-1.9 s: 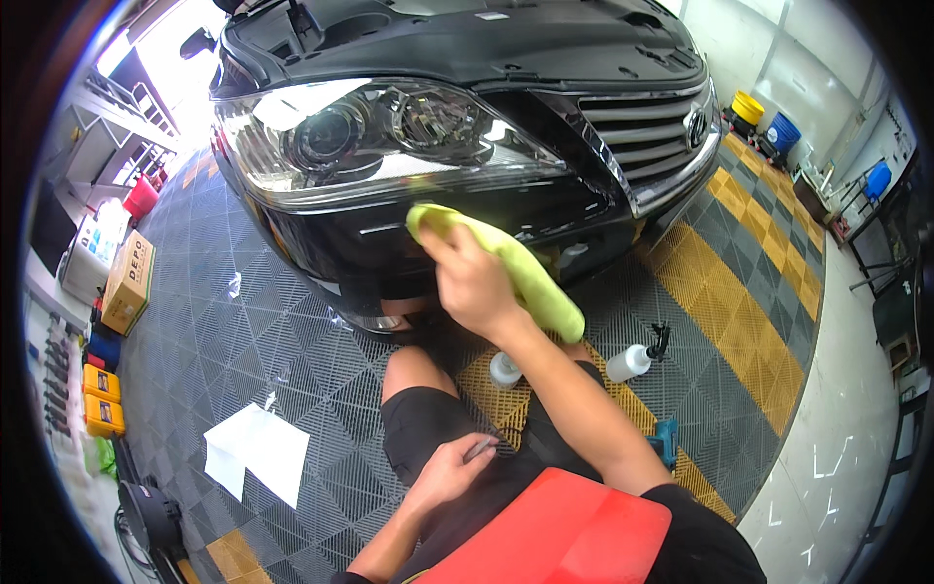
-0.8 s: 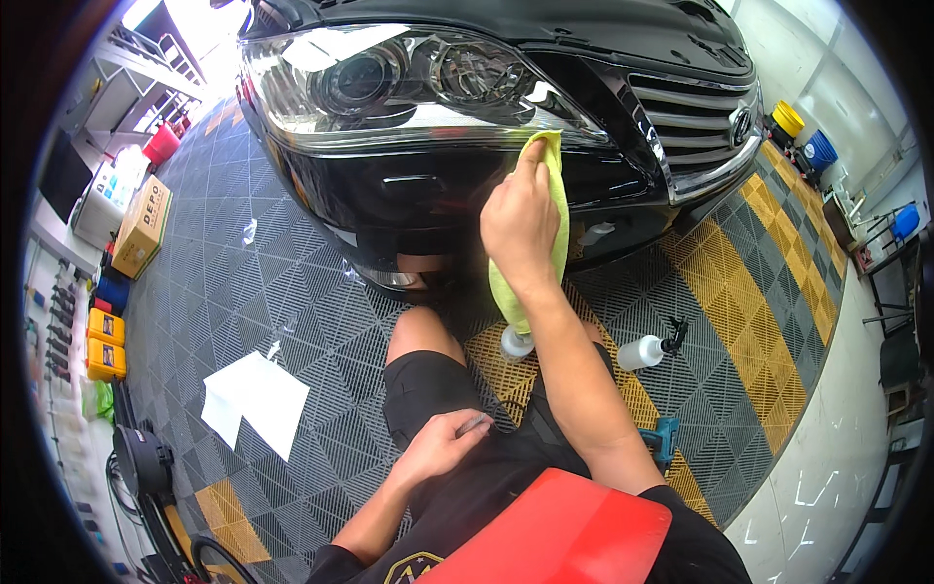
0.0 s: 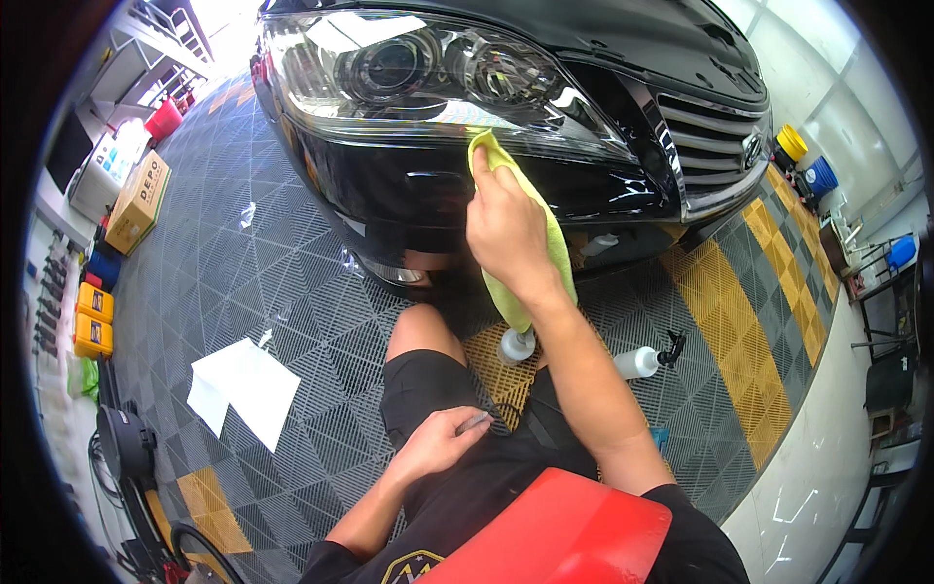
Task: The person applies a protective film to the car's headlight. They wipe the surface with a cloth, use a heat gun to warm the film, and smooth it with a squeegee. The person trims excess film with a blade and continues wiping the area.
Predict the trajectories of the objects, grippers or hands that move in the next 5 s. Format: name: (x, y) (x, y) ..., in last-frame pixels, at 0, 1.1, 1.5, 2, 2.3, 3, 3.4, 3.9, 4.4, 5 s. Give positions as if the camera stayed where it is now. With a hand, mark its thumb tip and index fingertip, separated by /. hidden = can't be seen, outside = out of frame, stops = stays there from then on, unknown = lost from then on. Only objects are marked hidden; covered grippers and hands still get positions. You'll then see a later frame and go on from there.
yellow-green microfiber cloth: (543, 241) (550, 224) (535, 228) (534, 232) (479, 312) (426, 344) stops
slim utility knife with blue accent: (470, 423) (448, 418) (445, 410) (465, 414) (387, 403) (371, 391) (438, 330) (546, 211) (557, 158) (543, 156)
left hand: (486, 426)/(490, 419) (462, 419)/(468, 412) (461, 412)/(467, 405) (480, 415)/(484, 409) (419, 395)/(406, 367) (388, 387)/(382, 364) (437, 308)/(482, 304) (371, 203)/(374, 179) (426, 177)/(433, 142) (438, 179)/(444, 145)
right hand: (493, 196)/(497, 147) (519, 148)/(527, 134) (492, 148)/(502, 136) (491, 160)/(499, 147) (436, 307)/(450, 298) (517, 367)/(506, 348) (471, 359)/(455, 332) (578, 232)/(554, 207) (570, 172)/(564, 154) (570, 168)/(554, 152)

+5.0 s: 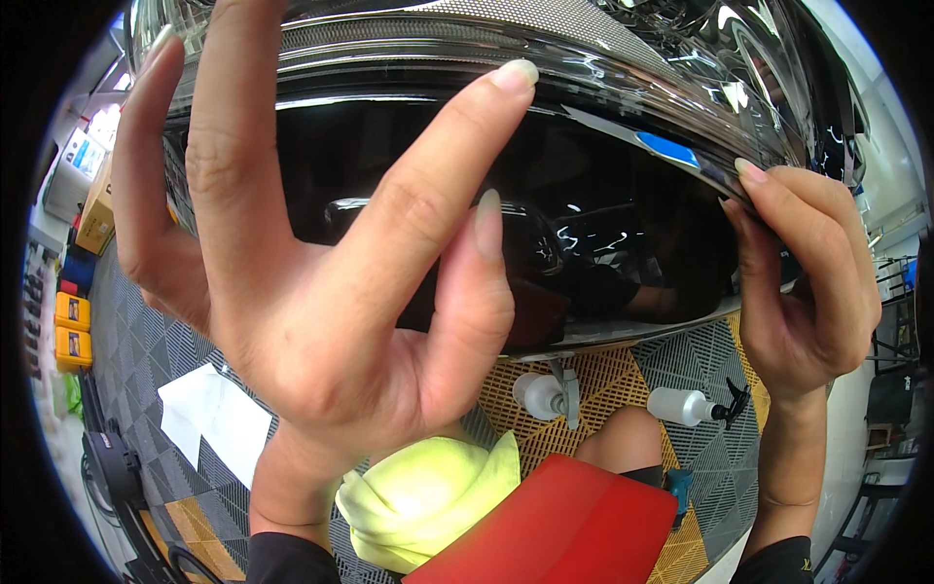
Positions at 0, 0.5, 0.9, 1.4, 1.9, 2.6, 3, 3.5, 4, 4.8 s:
slim utility knife with blue accent: (698, 164) (694, 159) (694, 162) (692, 161) (692, 163) (694, 167) (699, 166) (711, 169) (718, 170) (726, 177)
left hand: (420, 219)/(443, 99) (415, 224)/(434, 110) (413, 224)/(432, 112) (411, 227)/(430, 111) (410, 229)/(434, 114) (407, 218)/(418, 112) (408, 219)/(416, 112) (402, 219)/(407, 118) unknown
right hand: (748, 205)/(748, 170) (742, 204)/(743, 168) (741, 204)/(743, 169) (737, 205)/(742, 170) (736, 205)/(741, 170) (740, 207)/(745, 174) (742, 207)/(749, 171) (754, 203)/(757, 171) (761, 204)/(764, 170) (763, 211)/(766, 178)

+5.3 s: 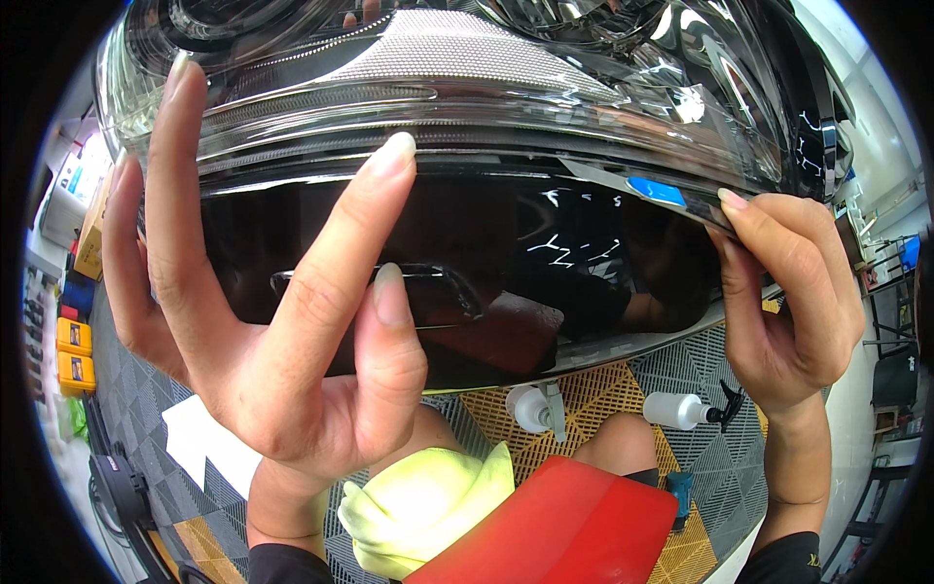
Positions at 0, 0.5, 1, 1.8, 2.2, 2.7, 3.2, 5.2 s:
slim utility knife with blue accent: (686, 200) (691, 202) (702, 203) (714, 208) (711, 224) (698, 222) (706, 225) (730, 227)
left hand: (341, 284)/(343, 174) (334, 283)/(339, 175) (339, 289)/(349, 161) (326, 297)/(336, 168) (328, 306)/(326, 178) (332, 299)/(328, 180) (335, 306)/(328, 181) (325, 298)/(312, 179)
right hand: (731, 230)/(731, 199) (738, 228)/(737, 199) (746, 229)/(750, 199) (753, 230)/(758, 201) (753, 241)/(762, 212) (749, 238)/(755, 204) (757, 243)/(761, 210) (766, 240)/(773, 214)

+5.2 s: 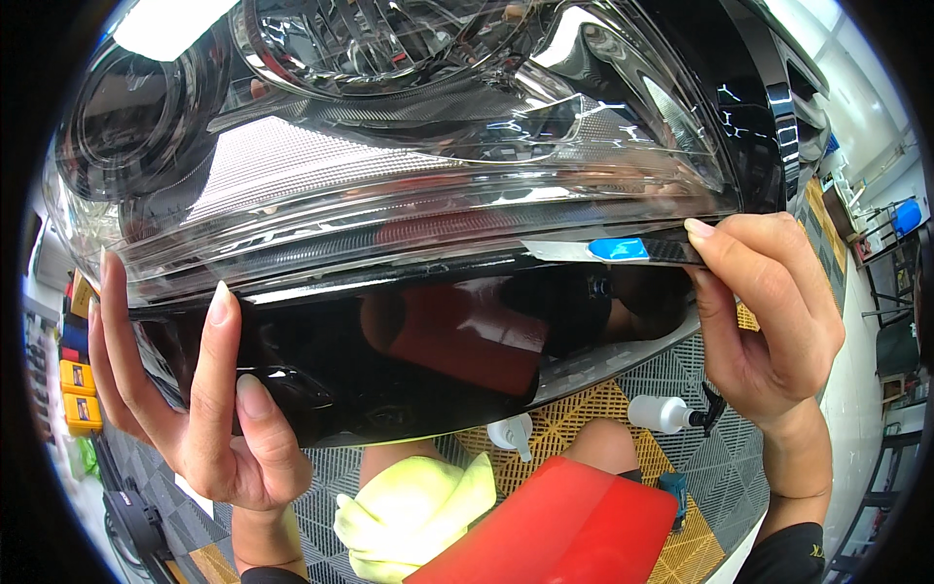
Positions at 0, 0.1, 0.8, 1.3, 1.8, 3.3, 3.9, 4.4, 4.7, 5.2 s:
slim utility knife with blue accent: (651, 251) (653, 251) (661, 242) (679, 253) (689, 250) (714, 244) (712, 248) (720, 249) (726, 247) (736, 245)
left hand: (230, 379)/(208, 282) (230, 381)/(207, 282) (217, 376)/(194, 277) (215, 388)/(189, 287) (211, 394)/(184, 290) (213, 396)/(186, 293) (213, 397)/(186, 295) (207, 396)/(187, 300) (205, 396)/(182, 297) (201, 399)/(176, 295)
right hand: (705, 259)/(705, 231) (706, 258)/(706, 232) (715, 254)/(718, 223) (731, 260)/(733, 234) (737, 257)/(739, 229) (755, 250)/(757, 225) (753, 255)/(756, 231) (756, 257)/(761, 233) (759, 256)/(764, 233) (770, 256)/(774, 231)

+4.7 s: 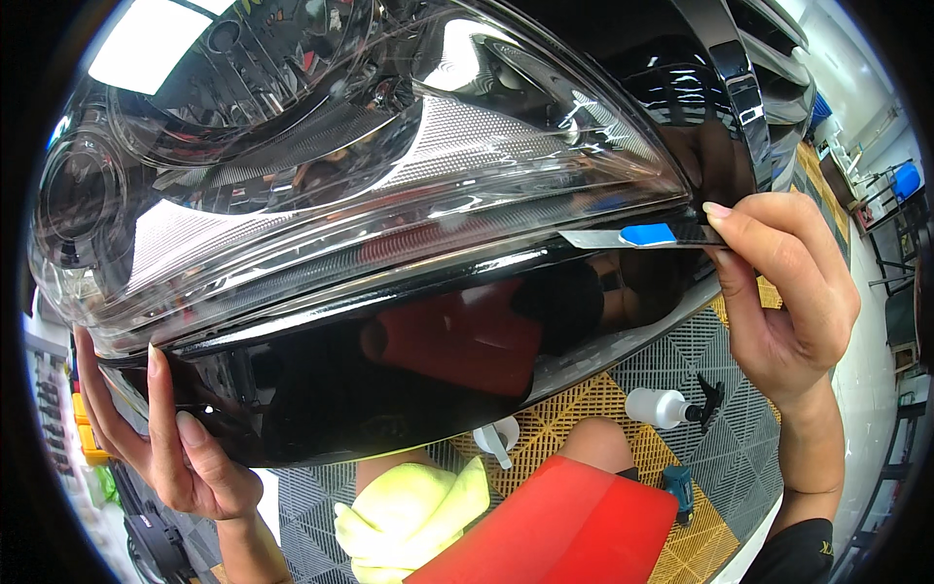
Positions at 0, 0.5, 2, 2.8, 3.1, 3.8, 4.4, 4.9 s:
slim utility knife with blue accent: (676, 234) (691, 229) (706, 228) (697, 239) (686, 246) (697, 234) (706, 232) (713, 223)
right hand: (723, 240)/(720, 212) (738, 238)/(735, 208) (749, 238)/(749, 213) (754, 258)/(756, 232) (753, 275)/(759, 244) (759, 252)/(759, 226) (763, 254)/(765, 227) (766, 253)/(771, 228)

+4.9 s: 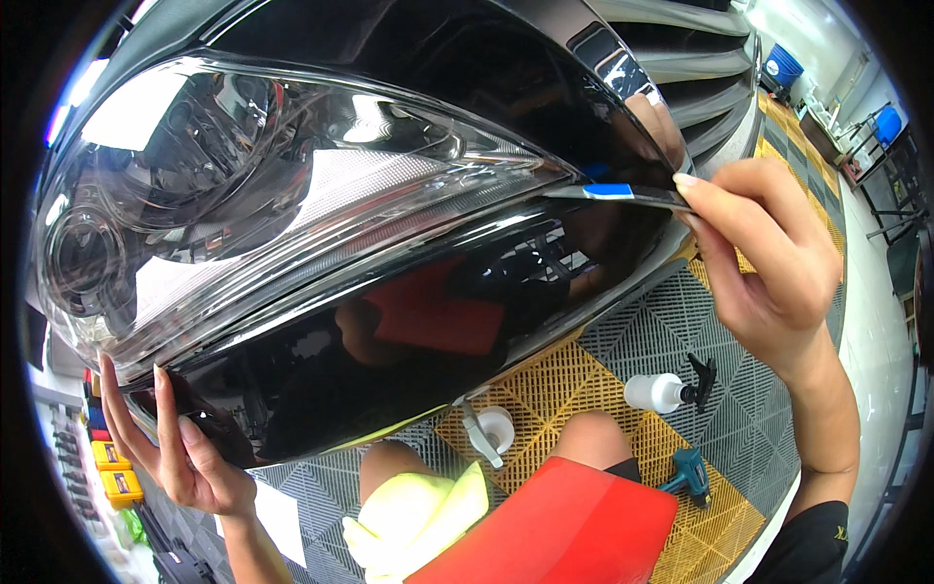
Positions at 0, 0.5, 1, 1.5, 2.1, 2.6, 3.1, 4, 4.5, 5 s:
slim utility knife with blue accent: (636, 194) (656, 246) (670, 241) (672, 189) (670, 155) (688, 160) (683, 166) (697, 163) (718, 163) (719, 155)
left hand: (175, 422)/(155, 363) (190, 423)/(166, 363) (204, 407)/(181, 356) (216, 399)/(192, 352) (225, 404)/(200, 356) (226, 407)/(201, 360) (229, 409)/(200, 359) (236, 417)/(208, 367) (245, 429)/(212, 380) unknown
right hand: (706, 214)/(695, 186) (656, 291)/(654, 260) (577, 249)/(555, 229) (578, 199)/(583, 212) (589, 192)/(594, 201) (595, 197)/(595, 196) (606, 189)/(607, 187) (619, 189)/(639, 204) (639, 192)/(660, 208) (637, 187)/(658, 200)

